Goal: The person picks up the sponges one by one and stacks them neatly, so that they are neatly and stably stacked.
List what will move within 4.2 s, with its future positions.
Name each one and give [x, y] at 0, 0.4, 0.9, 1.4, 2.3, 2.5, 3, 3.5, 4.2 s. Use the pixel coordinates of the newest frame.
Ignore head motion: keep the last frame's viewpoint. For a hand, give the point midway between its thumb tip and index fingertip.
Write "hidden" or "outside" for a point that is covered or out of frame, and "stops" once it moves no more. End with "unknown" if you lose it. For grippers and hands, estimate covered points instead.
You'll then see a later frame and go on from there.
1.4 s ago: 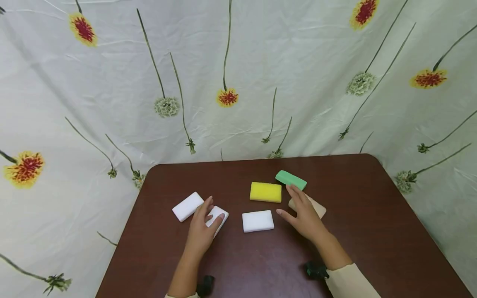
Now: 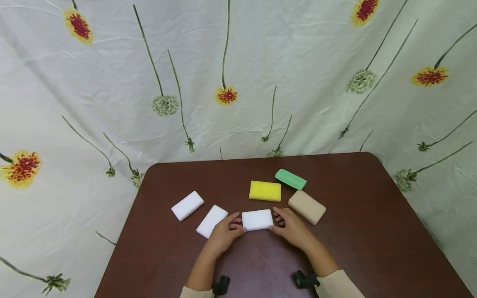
right hand: [261, 217] [260, 215] [259, 214] [262, 205] [267, 190] stops

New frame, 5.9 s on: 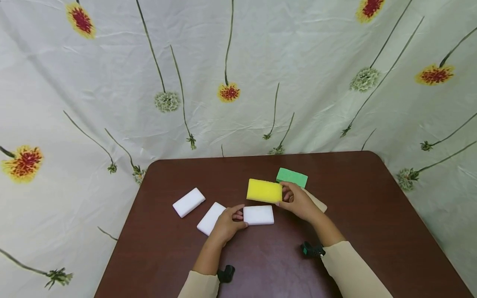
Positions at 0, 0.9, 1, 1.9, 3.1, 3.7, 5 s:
yellow sponge: [265, 191] [262, 206] [261, 208] [259, 212] stops
tan sponge: [317, 203] [317, 203] [317, 203] [317, 203] [317, 203] [317, 203] [306, 202]
right hand: [269, 192] [264, 206] [264, 207] [262, 212] [274, 202] [289, 201] [303, 202]

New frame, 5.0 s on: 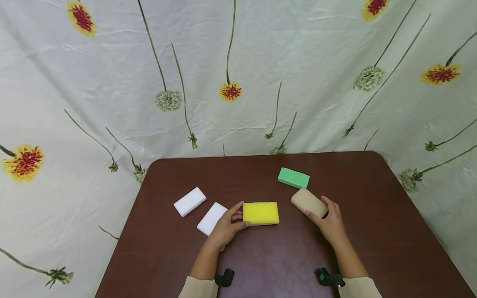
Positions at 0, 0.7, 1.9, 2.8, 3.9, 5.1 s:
tan sponge: [309, 204] [308, 204] [303, 204] [290, 206] [274, 210] [261, 210]
right hand: [305, 203] [305, 206] [298, 206] [285, 208] [272, 210] [258, 207]

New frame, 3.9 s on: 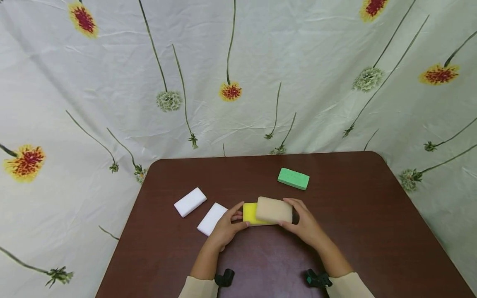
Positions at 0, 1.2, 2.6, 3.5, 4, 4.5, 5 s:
tan sponge: [274, 210] [261, 210] stops
right hand: [272, 210] [258, 207] [264, 208] [263, 208] [263, 207] [267, 201] [276, 193]

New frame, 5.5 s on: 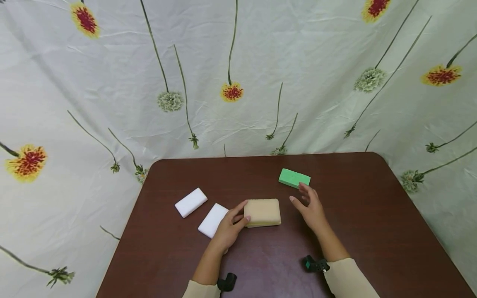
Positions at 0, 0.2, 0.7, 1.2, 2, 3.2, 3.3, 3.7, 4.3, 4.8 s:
right hand: [285, 189] [288, 188] [296, 185] [299, 184] [297, 180] [295, 181] [295, 181] [295, 184] [296, 187] [294, 189]

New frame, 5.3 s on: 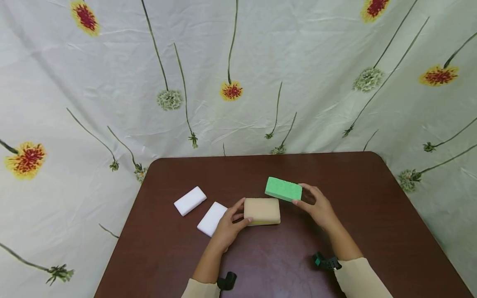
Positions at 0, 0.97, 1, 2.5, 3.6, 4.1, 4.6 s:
green sponge: [283, 189] [268, 200] [268, 200] [262, 206] stops
left hand: [239, 207] [240, 207] [240, 207] [238, 208] [217, 207] [205, 212] [198, 218]
right hand: [286, 191] [271, 200] [271, 200] [265, 203] stops

